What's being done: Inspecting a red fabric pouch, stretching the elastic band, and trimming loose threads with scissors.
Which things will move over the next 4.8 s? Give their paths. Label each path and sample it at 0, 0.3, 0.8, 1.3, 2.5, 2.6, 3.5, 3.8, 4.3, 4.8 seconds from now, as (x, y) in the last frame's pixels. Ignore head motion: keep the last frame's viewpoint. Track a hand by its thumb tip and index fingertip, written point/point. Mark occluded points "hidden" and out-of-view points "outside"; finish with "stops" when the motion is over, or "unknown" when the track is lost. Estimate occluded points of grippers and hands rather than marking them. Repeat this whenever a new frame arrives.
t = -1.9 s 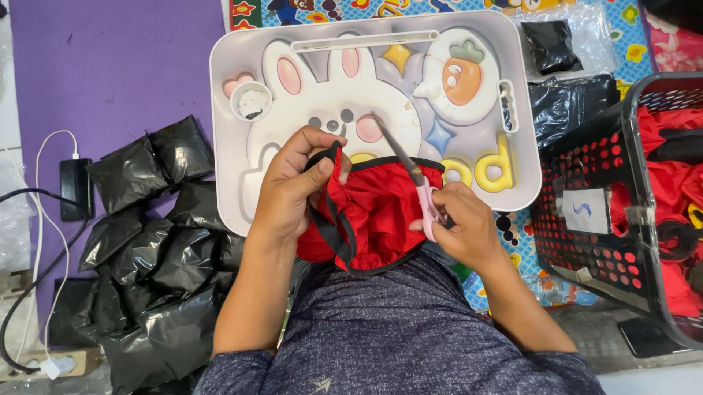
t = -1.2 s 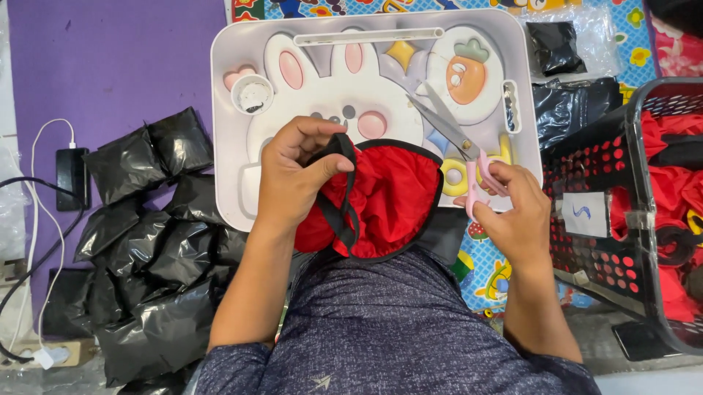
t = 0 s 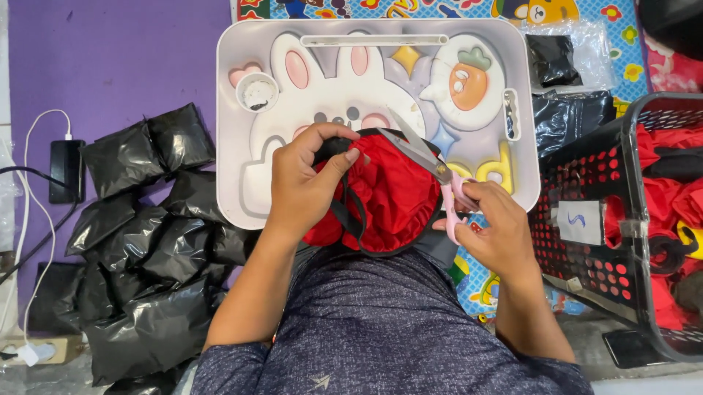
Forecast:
pink-handled scissors: (442, 172) (436, 181) (429, 186) (435, 191) (436, 195) (432, 194) (440, 199) (437, 195) (445, 196) (429, 198)
left hand: (357, 151)/(356, 137) (356, 152)/(360, 141) (363, 164)/(371, 153) (359, 172)/(375, 160) (355, 166)/(362, 146) (355, 167)/(363, 149) (353, 170)/(363, 151) (349, 170)/(361, 151) (353, 164)/(359, 144) (354, 173)/(362, 152)
right hand: (451, 214)/(459, 190) (451, 222)/(456, 197) (455, 225)/(454, 198) (468, 227)/(463, 201) (458, 238)/(457, 209) (458, 233)/(453, 208) (464, 237)/(461, 214) (464, 233)/(460, 212) (456, 242)/(463, 214) (454, 234)/(449, 214)

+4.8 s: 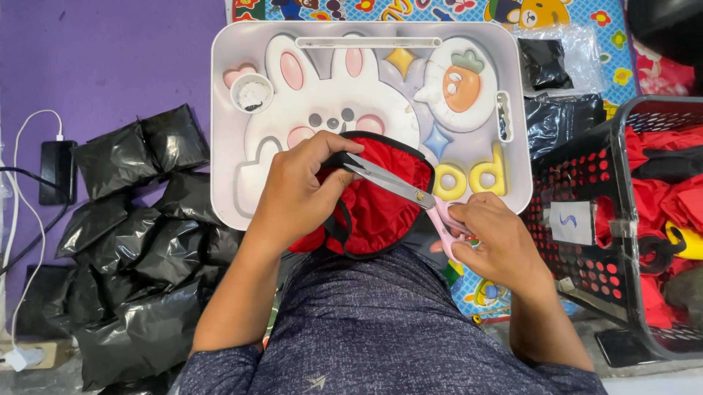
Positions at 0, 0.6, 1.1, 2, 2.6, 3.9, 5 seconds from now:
pink-handled scissors: (424, 200) (439, 199) (432, 200) (433, 197) (456, 172) (424, 198) (423, 197)
left hand: (350, 175)/(359, 154) (347, 174)/(359, 146) (346, 180)/(358, 155) (344, 176)/(357, 155) (356, 170)/(352, 136) (350, 157)/(347, 133) (350, 158)/(335, 140)
right hand: (448, 235)/(444, 216) (459, 241)/(457, 218) (460, 239)/(456, 218) (459, 232)/(455, 216) (467, 212)/(470, 190) (445, 241)/(442, 219) (446, 239)/(444, 213)

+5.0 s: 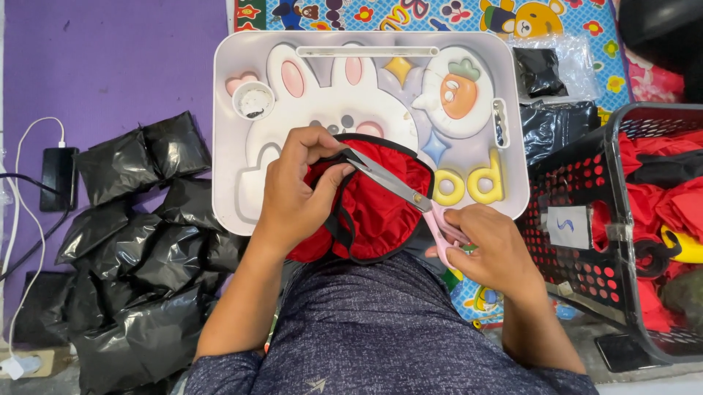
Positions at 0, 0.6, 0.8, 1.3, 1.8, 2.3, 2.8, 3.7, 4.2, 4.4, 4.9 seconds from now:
red fabric pouch with black trim: (365, 204) (363, 202) (362, 206) (363, 206) (363, 211) (364, 217) (365, 219) (365, 229) (365, 232) (366, 233) (378, 217)
pink-handled scissors: (421, 202) (454, 184) (433, 207) (440, 183) (418, 193) (433, 183) (432, 185) (423, 188) (421, 197) (420, 194) (464, 165)
left hand: (349, 164)/(335, 146) (343, 162)/(339, 139) (338, 159)/(333, 138) (347, 153)/(338, 144) (345, 150)/(339, 141) (351, 163)/(342, 132) (345, 147)/(358, 143) (349, 157)/(360, 156) (349, 157)/(362, 158) (352, 161)/(363, 160) (355, 160)/(363, 145)
right hand: (444, 243)/(442, 218) (447, 232)/(456, 216) (429, 253)/(445, 222) (428, 227)/(449, 209) (429, 236)/(430, 206) (441, 233)/(443, 205) (448, 229)/(449, 202) (448, 227)/(447, 203) (444, 241)/(437, 218) (435, 236)/(429, 216) (464, 237)/(442, 200)

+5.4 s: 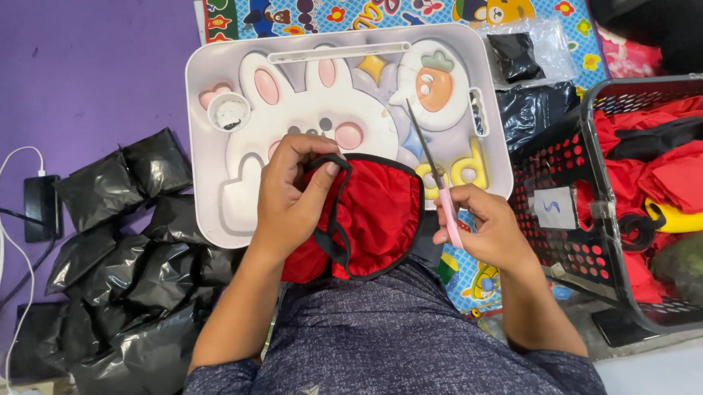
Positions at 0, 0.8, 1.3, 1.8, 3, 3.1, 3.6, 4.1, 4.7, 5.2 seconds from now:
pink-handled scissors: (438, 179) (425, 201) (430, 201) (444, 192) (425, 190) (423, 191) (425, 193) (430, 188) (433, 185) (399, 120)
left hand: (335, 163)/(334, 150) (337, 164)/(343, 166) (336, 164)/(339, 171) (331, 158)/(338, 152) (333, 158)/(332, 169) (337, 160)/(334, 169) (339, 168)/(336, 176) (337, 167)/(338, 174) (334, 164)/(347, 165) (344, 168)/(334, 155)
right hand: (426, 238)/(434, 205) (461, 235)/(451, 216) (465, 232)/(454, 216) (466, 230)/(462, 211) (447, 227)/(446, 204) (446, 228)/(444, 205) (450, 231)/(446, 209) (453, 224)/(451, 205) (430, 242)/(436, 215) (356, 189)/(374, 167)

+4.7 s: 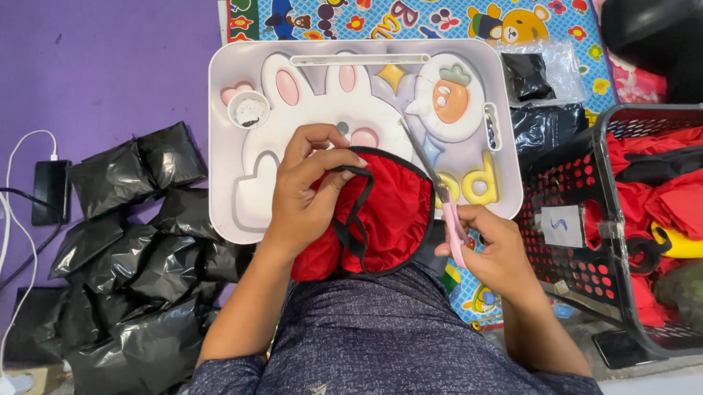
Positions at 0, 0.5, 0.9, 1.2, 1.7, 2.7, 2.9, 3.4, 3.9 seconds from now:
pink-handled scissors: (442, 191) (414, 125) (423, 114) (439, 160) (444, 204) (437, 202) (437, 202) (440, 204) (433, 207)
left hand: (351, 164)/(363, 165) (358, 168)/(349, 156) (359, 170)/(356, 161) (334, 155)/(338, 160) (342, 156)/(352, 154) (343, 166)/(354, 165) (343, 166)/(353, 164) (346, 165)/(356, 165) (346, 168)/(357, 168)
right hand: (436, 248)/(443, 221) (367, 190)/(386, 170) (391, 176)/(396, 162) (419, 224)/(435, 190) (475, 239)/(468, 224) (460, 234)/(459, 222) (459, 231)/(459, 219) (457, 237)/(458, 226) (458, 237)/(456, 226)

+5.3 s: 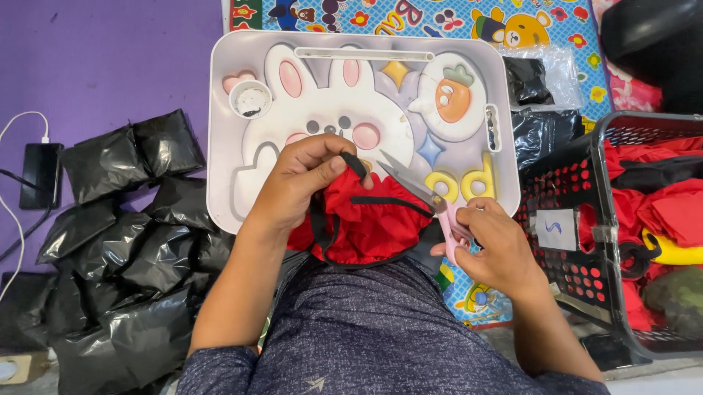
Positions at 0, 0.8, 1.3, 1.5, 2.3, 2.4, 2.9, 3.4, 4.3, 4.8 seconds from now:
red fabric pouch with black trim: (365, 215) (367, 216) (373, 215) (387, 210) (385, 205) (387, 198) (397, 174) (386, 190) (385, 196) (386, 199)
pink-handled scissors: (437, 203) (431, 203) (481, 150) (489, 151) (482, 152) (494, 151) stops
left hand: (351, 160)/(362, 161) (353, 159)/(364, 163) (350, 173)/(345, 172) (365, 171)/(363, 171) (381, 184)/(389, 184) (398, 192)/(406, 192) (343, 150)/(357, 150) (349, 159)/(367, 162) (398, 174)/(395, 158) (391, 164)/(384, 167)
right hand: (447, 235)/(451, 225) (444, 237)/(448, 222) (487, 204)/(496, 178) (490, 197)/(500, 179) (455, 183)/(461, 164) (416, 217)/(424, 184) (462, 164)/(460, 163) (421, 188)/(424, 181) (422, 190)/(408, 170) (424, 167)/(426, 156)

